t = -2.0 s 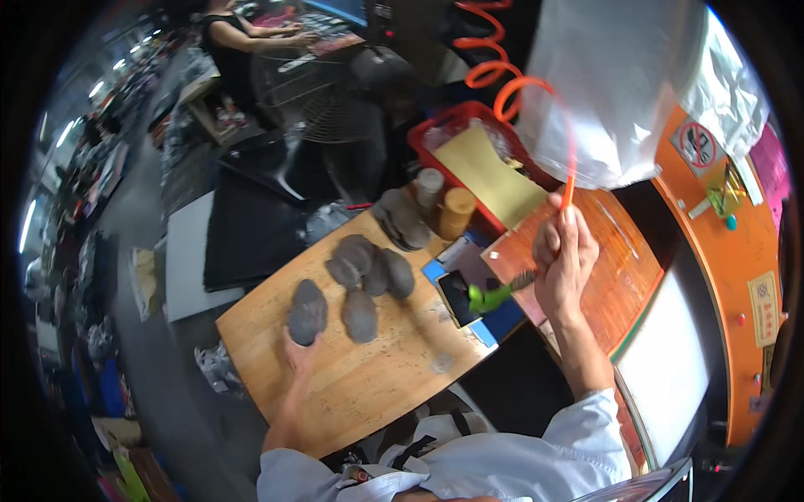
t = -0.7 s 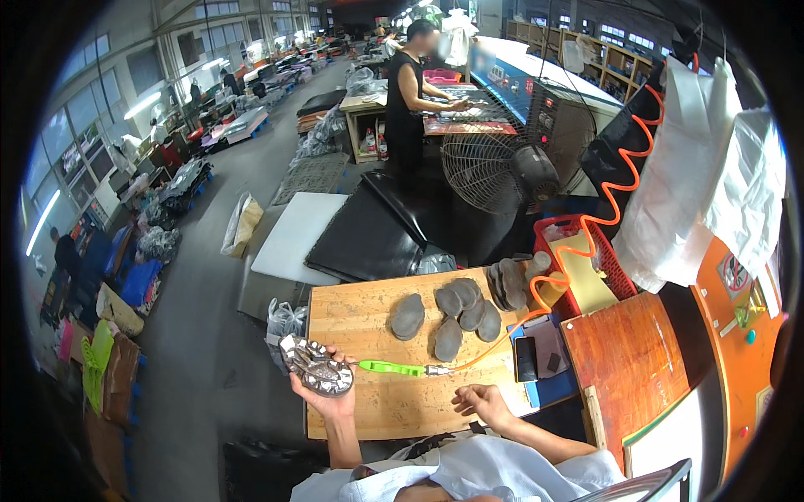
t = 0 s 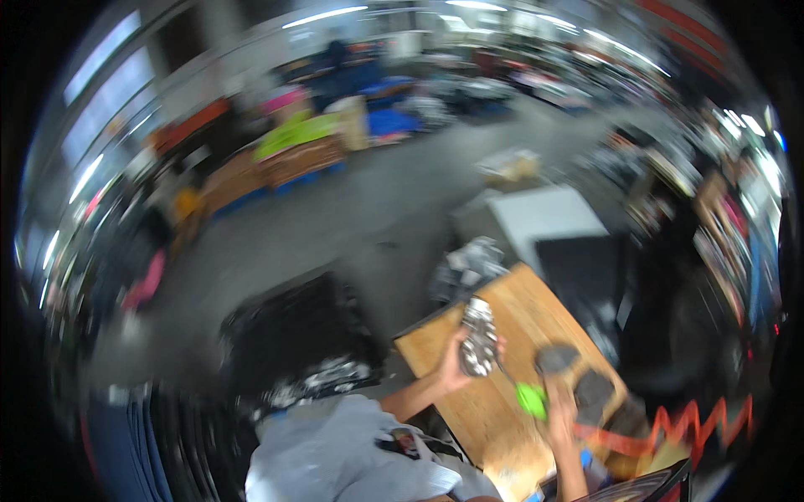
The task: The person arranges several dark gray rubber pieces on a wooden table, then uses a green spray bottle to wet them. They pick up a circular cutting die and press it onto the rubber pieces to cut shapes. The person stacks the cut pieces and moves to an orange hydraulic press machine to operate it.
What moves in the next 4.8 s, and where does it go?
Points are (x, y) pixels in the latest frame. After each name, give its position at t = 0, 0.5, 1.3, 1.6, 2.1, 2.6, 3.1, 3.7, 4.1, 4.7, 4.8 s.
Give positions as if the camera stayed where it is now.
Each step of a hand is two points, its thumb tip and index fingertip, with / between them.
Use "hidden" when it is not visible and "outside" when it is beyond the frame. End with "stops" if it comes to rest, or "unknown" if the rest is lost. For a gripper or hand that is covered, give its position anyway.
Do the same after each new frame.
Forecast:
green air blow gun with orange hose: (531, 400) (480, 429) (483, 454) (509, 451) (482, 459) (478, 473) (481, 474) (486, 486) (510, 457) (480, 448) (504, 451)
sole-shaped cutting die with white pads: (477, 336) (384, 352) (443, 361) (467, 372) (481, 362) (497, 382) (501, 387) stops
sole-shaped cutting die with white and purple pads: (557, 359) (557, 359) (557, 359) (557, 359) (557, 359) (557, 359) (557, 359) (560, 365) (533, 358) (503, 363) (504, 364)
left hand: (466, 328)/(495, 331) (369, 346)/(401, 344) (421, 347)/(450, 360) (448, 348)/(472, 369) (471, 343)/(486, 368) (483, 398)/(486, 377) (487, 400)/(489, 376) (548, 384)/(556, 344) (535, 343)/(533, 360) (500, 343)/(507, 369) (501, 345)/(507, 370)
right hand: (533, 405)/(542, 382) (474, 445)/(484, 455) (472, 458)/(475, 481) (497, 453)/(483, 474) (475, 454)/(463, 474) (472, 473)/(461, 491) (475, 473)/(460, 489) (480, 484)/(469, 501) (505, 455)/(487, 470) (474, 450)/(459, 467) (489, 448)/(472, 463)

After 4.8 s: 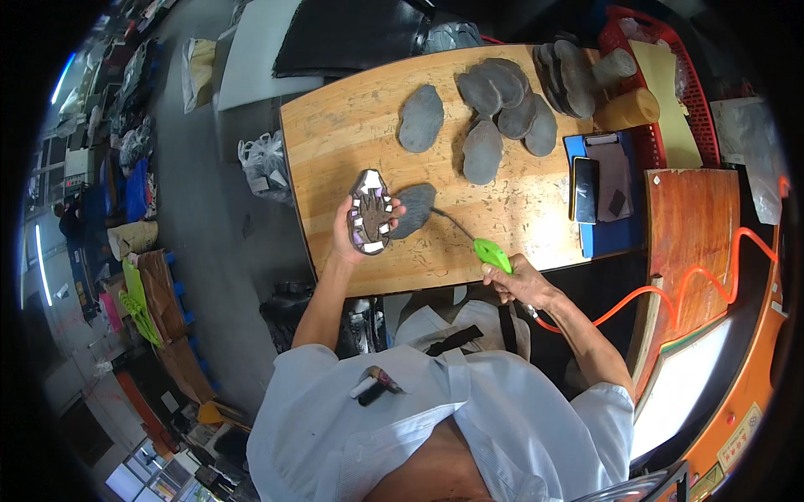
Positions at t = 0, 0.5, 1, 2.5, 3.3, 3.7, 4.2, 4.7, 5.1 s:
green air blow gun with orange hose: (491, 255) (511, 268) (527, 283) (493, 280) (530, 280) (549, 271) (512, 264) (516, 280) (539, 275)
sole-shaped cutting die with white and purple pads: (369, 212) (380, 202) (419, 197) (419, 203) hidden hidden hidden hidden hidden
sole-shaped cutting die with white pads: (421, 119) (421, 119) (421, 119) (384, 206) (414, 199) (413, 208) stops
sole-shaped cutting die with white pads: (481, 152) (481, 152) (481, 152) (481, 152) (481, 152) (480, 143) (407, 185) (427, 141) (432, 139)
left hand: (348, 194)/(387, 191) (377, 190)/(390, 190) (432, 203)/(397, 164) (367, 192)/(396, 188) (447, 200)/(421, 156) (486, 153)/(450, 129) (386, 170)/(409, 165) (425, 161)/(418, 124) (499, 154)/(461, 121)
right hand: (475, 279)/(484, 296) (501, 280)/(513, 298) (518, 294)/(533, 314) (484, 293)/(492, 309) (521, 290)/(532, 311) (542, 279)/(541, 301) (504, 278)/(505, 298) (509, 292)/(521, 310) (530, 284)/(534, 302)

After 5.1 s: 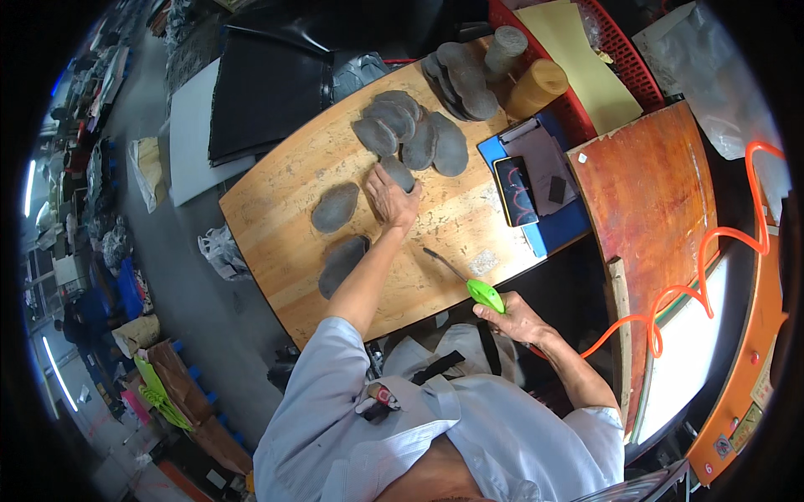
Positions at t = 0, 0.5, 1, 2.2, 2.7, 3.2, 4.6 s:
green air blow gun with orange hose: (485, 296) (466, 291) (488, 284) (472, 273) (493, 274) (482, 267) (503, 271)
sole-shaped cutting die with white pads: (396, 176) (360, 212) (343, 199) (337, 203) stops
sole-shaped cutting die with white pads: (374, 137) (374, 137) (374, 137) (373, 207) (392, 200) (392, 200) hidden
sole-shaped cutting die with white pads: (387, 122) (387, 122) (387, 122) (387, 122) (387, 122) (375, 160) (382, 200)
left hand: (421, 184)/(375, 164) (343, 193)/(370, 190) (359, 209)/(338, 176) (359, 188)/(381, 189) (395, 135)/(364, 138) (364, 151)/(373, 147) (406, 108)/(395, 116)
right hand: (475, 309)/(489, 322) (459, 308)/(471, 320) (476, 295)/(491, 310) (462, 287)/(473, 304) (483, 286)/(490, 297) (473, 282)/(484, 298) (492, 279)/(496, 299)

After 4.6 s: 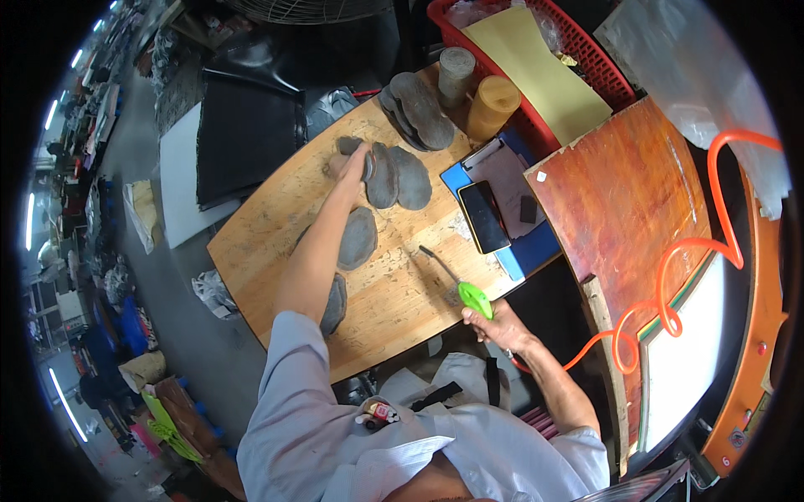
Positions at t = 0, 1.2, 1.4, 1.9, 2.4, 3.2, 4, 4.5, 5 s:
green air blow gun with orange hose: (475, 300) (457, 315) (463, 311) (458, 290) (427, 319) (471, 313) (493, 306) (464, 310) (555, 74)
sole-shaped cutting die with orange pads: (354, 151) (359, 232) (362, 243) (362, 243) (362, 243) hidden hidden hidden hidden
sole-shaped cutting die with white pads: (381, 177) (381, 177) (379, 171) (359, 197) (330, 243) (350, 235) stops
sole-shaped cutting die with white pads: (411, 178) (411, 178) (411, 178) (411, 178) (411, 178) (409, 178) (383, 245) (332, 266) (333, 292)
left hand: (370, 144)/(363, 152) (375, 244)/(345, 212) (399, 188)/(356, 166) (339, 175)/(370, 179) (312, 219)/(340, 219) (414, 198)/(373, 173) (357, 233)/(399, 221) (317, 256)/(343, 239) (315, 286)/(349, 264)
right hand: (462, 310)/(471, 328) (448, 327)/(461, 338) (453, 323)/(466, 341) (447, 305)/(455, 323) (420, 337)/(435, 347) (462, 326)/(473, 340) (480, 318)/(487, 333) (452, 327)/(468, 332) (543, 72)/(560, 59)

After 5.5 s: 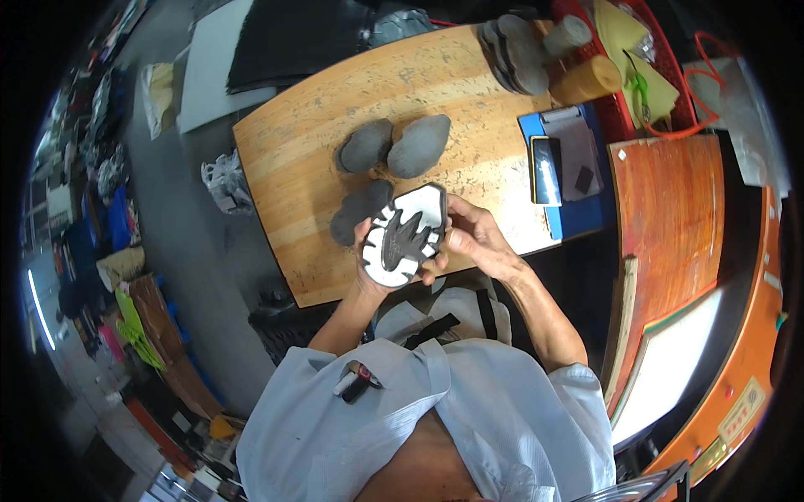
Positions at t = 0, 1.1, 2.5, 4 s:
sole-shaped cutting die with white pads: (404, 235) (396, 272) (328, 243) (274, 260)
left hand: (356, 213)/(429, 207) (349, 246)/(387, 242) (356, 264)/(304, 216) (325, 268)/(270, 229)
right hand: (439, 236)/(425, 207) (415, 303)/(403, 252) (458, 236)/(465, 212) (424, 267)/(405, 231)

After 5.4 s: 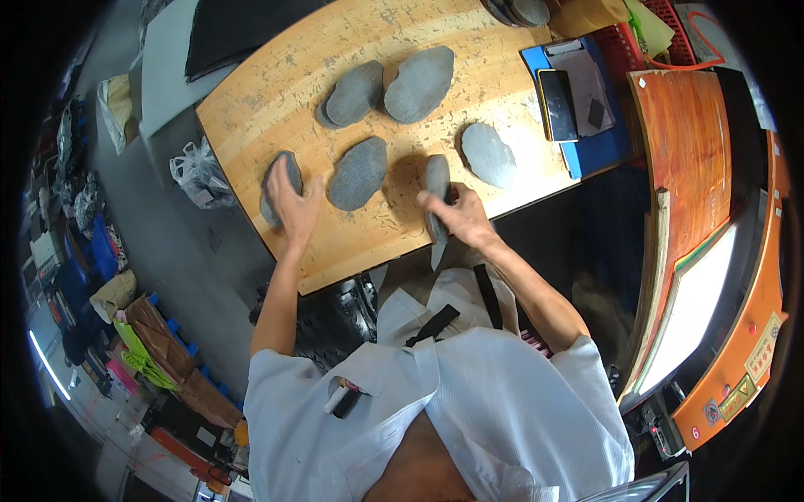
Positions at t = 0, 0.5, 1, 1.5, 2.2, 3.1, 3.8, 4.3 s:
sole-shaped cutting die with white pads: (354, 93) (358, 92) (326, 141) (366, 141) (349, 203) (349, 210) (348, 222) (360, 209)
sole-shaped cutting die with orange pads: hidden hidden hidden hidden hidden (418, 93) (476, 93) (483, 98)
sole-shaped cutting die with white pads: (420, 84) (420, 84) (420, 84) (420, 84) (410, 96) (475, 156) (483, 145) (483, 145)
flat gray sole-shaped rubber piece: (436, 207) (431, 191) stops
left hand: (317, 177)/(280, 156) (373, 115)/(335, 73) (369, 169)/(301, 105) (410, 180)/(336, 95) (374, 222)/(336, 184) (379, 230)/(333, 199) (379, 240)/(338, 213) (389, 231)/(346, 201)
right hand: (419, 202)/(444, 192) (427, 192)/(424, 143) (406, 140)/(412, 115) (445, 161)/(452, 144) (435, 110)/(395, 63) (483, 177)/(473, 123) (501, 57)/(457, 82) (522, 70)/(462, 87)

